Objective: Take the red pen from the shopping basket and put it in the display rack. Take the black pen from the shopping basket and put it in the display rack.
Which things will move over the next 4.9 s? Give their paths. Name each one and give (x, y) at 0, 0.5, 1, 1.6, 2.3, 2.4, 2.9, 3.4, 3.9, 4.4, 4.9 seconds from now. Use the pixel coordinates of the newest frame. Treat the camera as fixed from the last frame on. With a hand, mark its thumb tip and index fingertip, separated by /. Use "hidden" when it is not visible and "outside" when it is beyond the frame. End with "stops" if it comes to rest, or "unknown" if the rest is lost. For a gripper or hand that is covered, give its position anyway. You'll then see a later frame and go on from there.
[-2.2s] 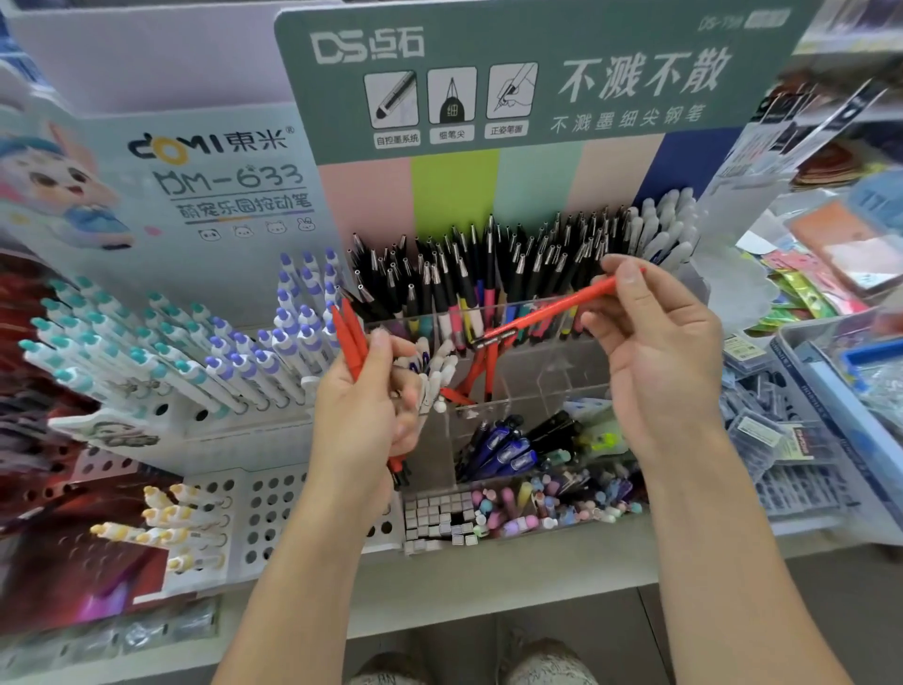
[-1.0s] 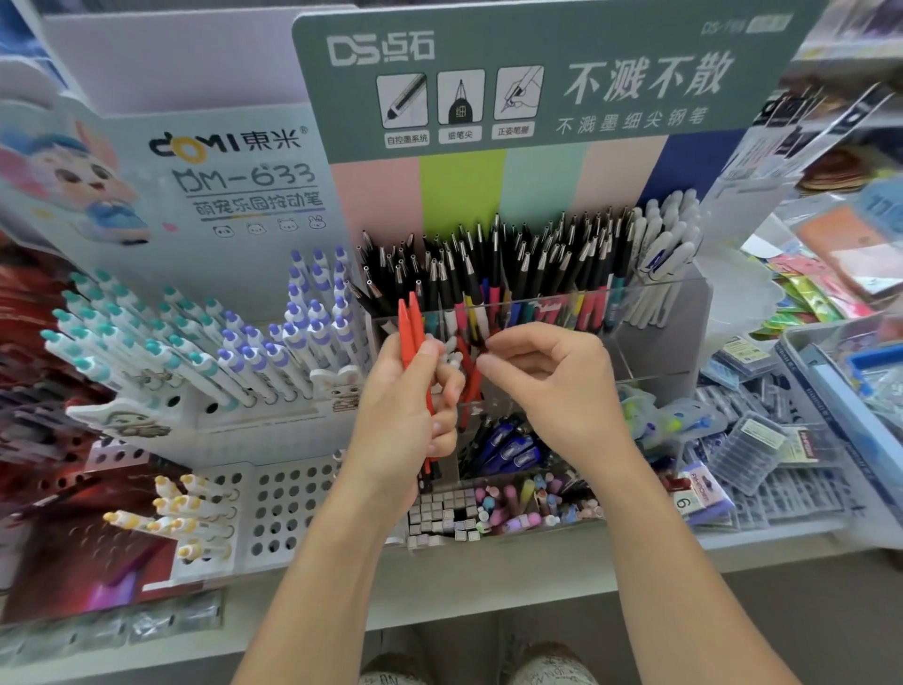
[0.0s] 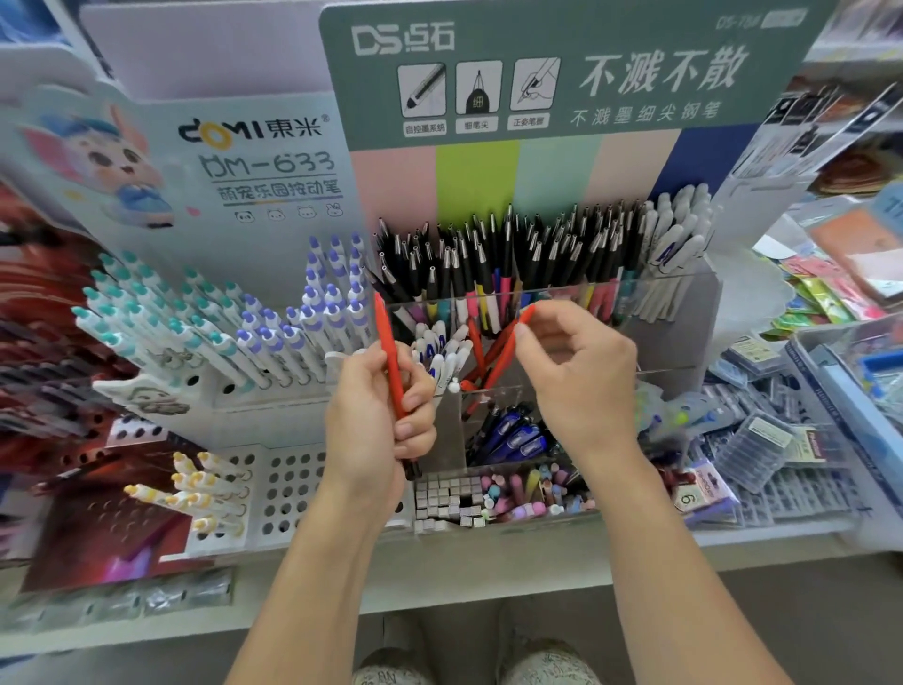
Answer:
red pen: (395, 381) (417, 368) (496, 363) (530, 345) (497, 352) stops
left hand: (389, 353)/(409, 374) (415, 350)/(441, 353) (496, 363)/(517, 372) (457, 355)/(475, 370) (456, 347)/(490, 352) (458, 348)/(492, 351) (571, 398)/(599, 413) outside outside outside outside
right hand: (523, 327)/(517, 319) (497, 357)/(502, 342) (514, 334)/(501, 337) (565, 328)/(562, 312) (497, 350)/(492, 328) (494, 354)/(493, 311) (645, 416)/(646, 403) outside outside outside outside

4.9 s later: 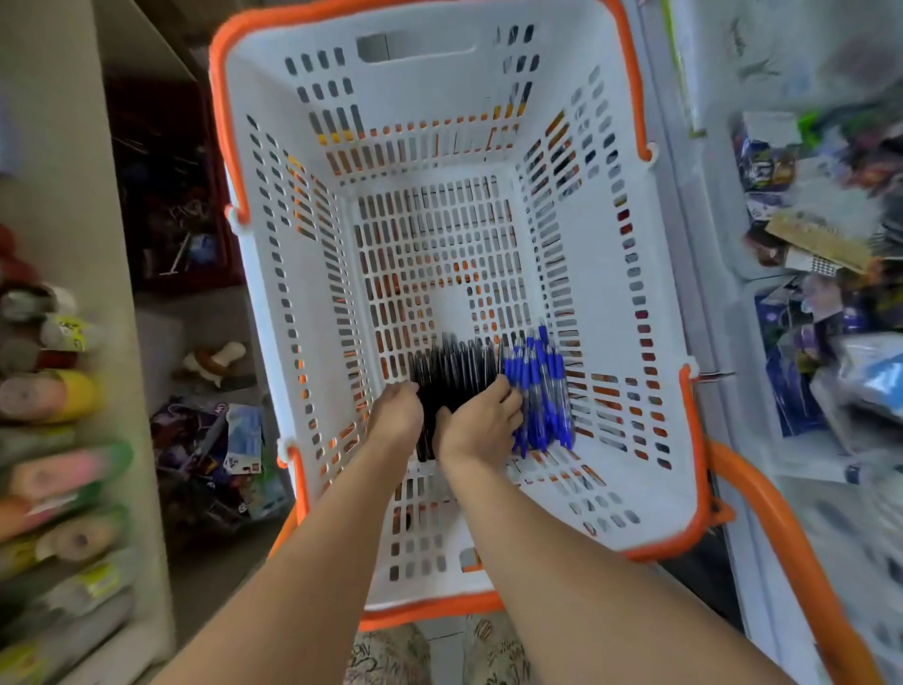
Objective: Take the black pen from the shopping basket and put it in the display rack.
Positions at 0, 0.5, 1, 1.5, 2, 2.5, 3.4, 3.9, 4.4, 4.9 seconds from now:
bunch of black pens: (451, 391) (443, 398) (438, 398) (440, 395) (461, 382) (438, 417) outside hidden hidden outside
left hand: (412, 382)/(422, 390) (397, 389)/(406, 393) (398, 414)/(415, 418) (399, 415)/(419, 417) (411, 364)/(429, 373) (479, 421)/(432, 402) unknown
right hand: (449, 407)/(501, 380) (454, 400)/(485, 382) (439, 407)/(477, 392) (443, 398)/(462, 404) (421, 383)/(440, 380) (409, 469)/(372, 462) unknown

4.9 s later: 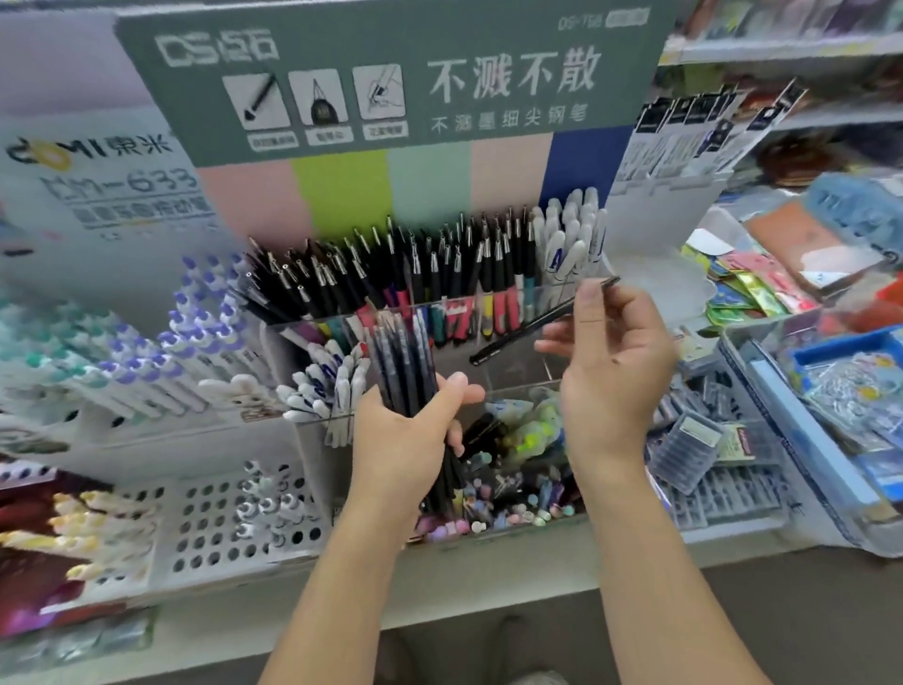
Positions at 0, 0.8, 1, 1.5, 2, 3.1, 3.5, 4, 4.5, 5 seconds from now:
bunch of black pens: (422, 412) (393, 415) (413, 422) (436, 442) (412, 442) (414, 446) (432, 446) (424, 439) (420, 443) (420, 446)
black pen: (543, 321) (472, 356) (468, 355) (468, 355) (468, 355) hidden hidden hidden hidden hidden
black pen: hidden hidden hidden (452, 443) (470, 395) (462, 354) (462, 354) (462, 354) hidden hidden
black pen: hidden hidden hidden hidden hidden hidden (446, 446) (528, 343) (455, 360) (460, 360)
left hand: (456, 373)/(461, 397) (423, 379)/(424, 386) (451, 393)/(448, 412) (492, 418)/(487, 433) (461, 398)/(464, 421) (468, 410)/(452, 426) (487, 413)/(480, 428) (464, 385)/(457, 416) (455, 393)/(453, 417) (465, 393)/(453, 413)
right hand: (588, 287)/(572, 298) (480, 351)/(487, 340) (475, 341)/(472, 350) (458, 387)/(462, 403) (486, 341)/(487, 346) (463, 341)/(472, 358) (449, 385)/(454, 411) (579, 310)/(574, 316) (449, 341)/(449, 341) (465, 339)/(471, 344)

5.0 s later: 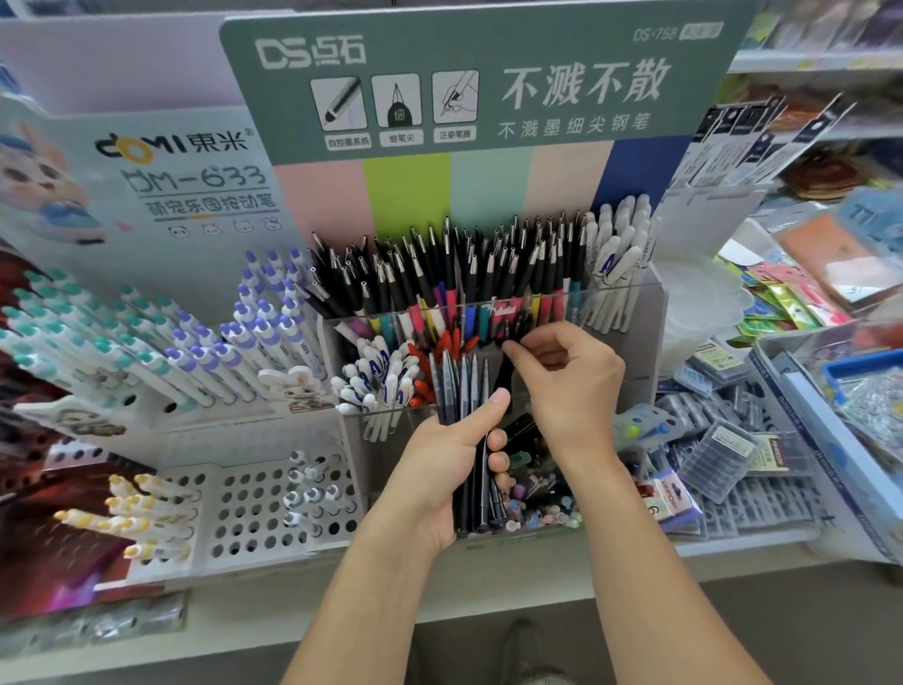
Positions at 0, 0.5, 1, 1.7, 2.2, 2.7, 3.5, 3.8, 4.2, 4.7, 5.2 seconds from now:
bunch of black pens: (470, 442) (472, 446) (449, 446) (450, 442) (465, 444) (462, 441) (442, 445) (444, 445) (456, 443) (441, 433) (430, 436)
black pen: hidden (489, 444) (543, 345) (499, 362) (511, 351) hidden hidden hidden hidden hidden hidden
black pen: hidden hidden hidden hidden (480, 445) (494, 405) (481, 364) (483, 361) hidden hidden hidden
black pen: hidden hidden hidden hidden hidden hidden hidden hidden (470, 443) (498, 399) (481, 366)
left hand: (515, 391)/(502, 411) (522, 401)/(519, 423) (482, 395)/(482, 412) (480, 387)/(483, 402) (519, 411)/(512, 433) (491, 378)/(512, 402) (474, 381)/(473, 411) (476, 383)/(474, 410) (502, 397)/(503, 424) (465, 378)/(479, 418) (453, 378)/(464, 395)
right hand: (511, 339)/(517, 345) (493, 384)/(504, 408) (579, 303)/(575, 300) (507, 339)/(507, 345) (477, 395)/(485, 409) (503, 355)/(503, 372) (482, 355)/(484, 351) (484, 349)/(488, 351) (471, 370)/(475, 378) (527, 330)/(520, 342) (481, 337)/(481, 327)

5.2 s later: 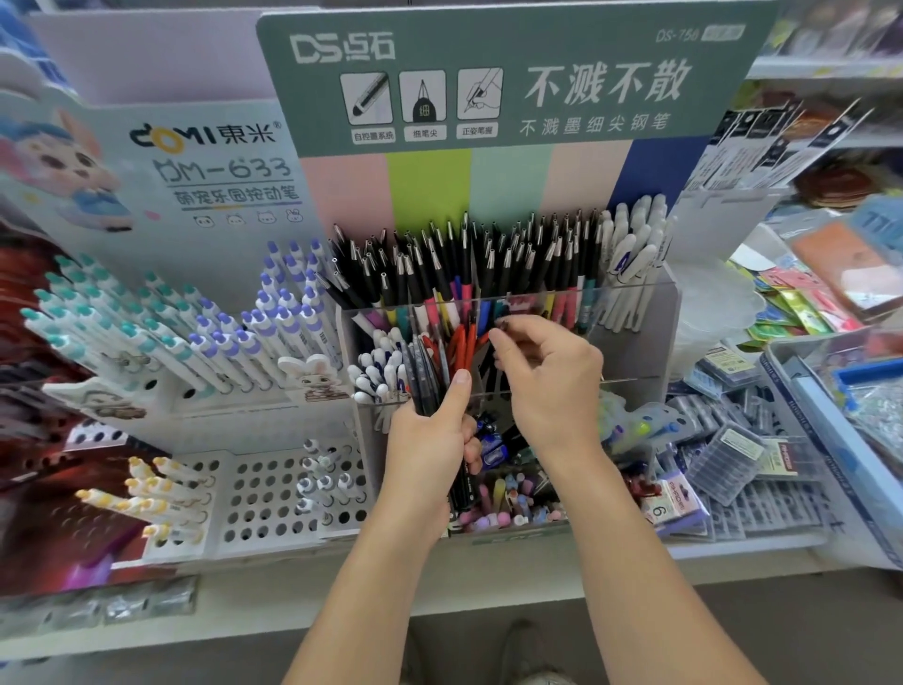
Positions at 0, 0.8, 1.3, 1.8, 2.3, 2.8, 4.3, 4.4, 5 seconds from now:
bunch of black pens: (443, 427) (460, 421) (467, 426) (451, 417) (456, 422) (466, 425) stops
black pen: hidden hidden (534, 361) (526, 352) (513, 361) hidden hidden hidden hidden
black pen: hidden hidden hidden hidden (473, 415) (495, 424) (521, 364) hidden hidden
black pen: hidden hidden hidden hidden hidden hidden hidden (494, 425) (550, 351)
left hand: (467, 371)/(477, 388) (485, 367)/(495, 411) (489, 369)/(511, 410) (454, 353)/(482, 387) (476, 370)/(494, 389) (506, 380)/(520, 402) (497, 375)/(493, 379) (506, 370)/(511, 378) (485, 370)/(499, 400)
right hand: (496, 331)/(496, 321) (487, 344)/(491, 392) (570, 322)/(556, 327) (530, 331)/(533, 313) (519, 346)/(519, 346) (499, 372)/(502, 380) (527, 333)/(524, 343) (513, 340)/(508, 365) (598, 296)/(588, 308)

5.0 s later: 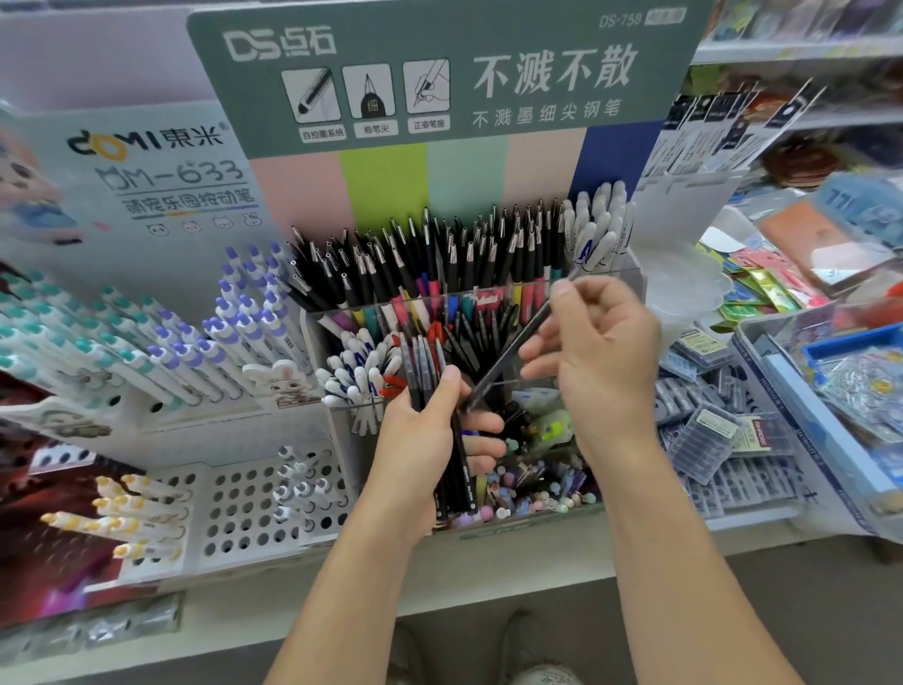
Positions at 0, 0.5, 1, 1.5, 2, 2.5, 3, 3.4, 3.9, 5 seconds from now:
bunch of black pens: (442, 424) (422, 428) (435, 432) (447, 428) (426, 427) (428, 430) (439, 433) (422, 433) (424, 432) (433, 429)
black pen: (516, 343) (498, 356) hidden hidden hidden hidden hidden hidden hidden hidden
black pen: hidden hidden (451, 428) (491, 421) (519, 350) (506, 348) hidden hidden hidden hidden
black pen: hidden hidden hidden hidden hidden hidden (462, 423) (524, 329) (488, 362) hidden
left hand: (455, 365)/(471, 394) (425, 374)/(452, 392) (457, 375)/(482, 381) (470, 374)/(504, 386) (430, 375)/(462, 385) (444, 380)/(469, 377) (477, 381)/(491, 404) (437, 375)/(465, 371) (427, 371)/(450, 391) (443, 363)/(478, 382)
right hand: (561, 286)/(552, 298) (509, 327)/(504, 329) (483, 329)/(480, 357) (511, 350)/(505, 367) (539, 311)/(532, 317) (527, 309)/(528, 309) (477, 351)/(469, 362) (584, 264)/(574, 268) (497, 337)/(493, 323) (572, 304)/(564, 305)

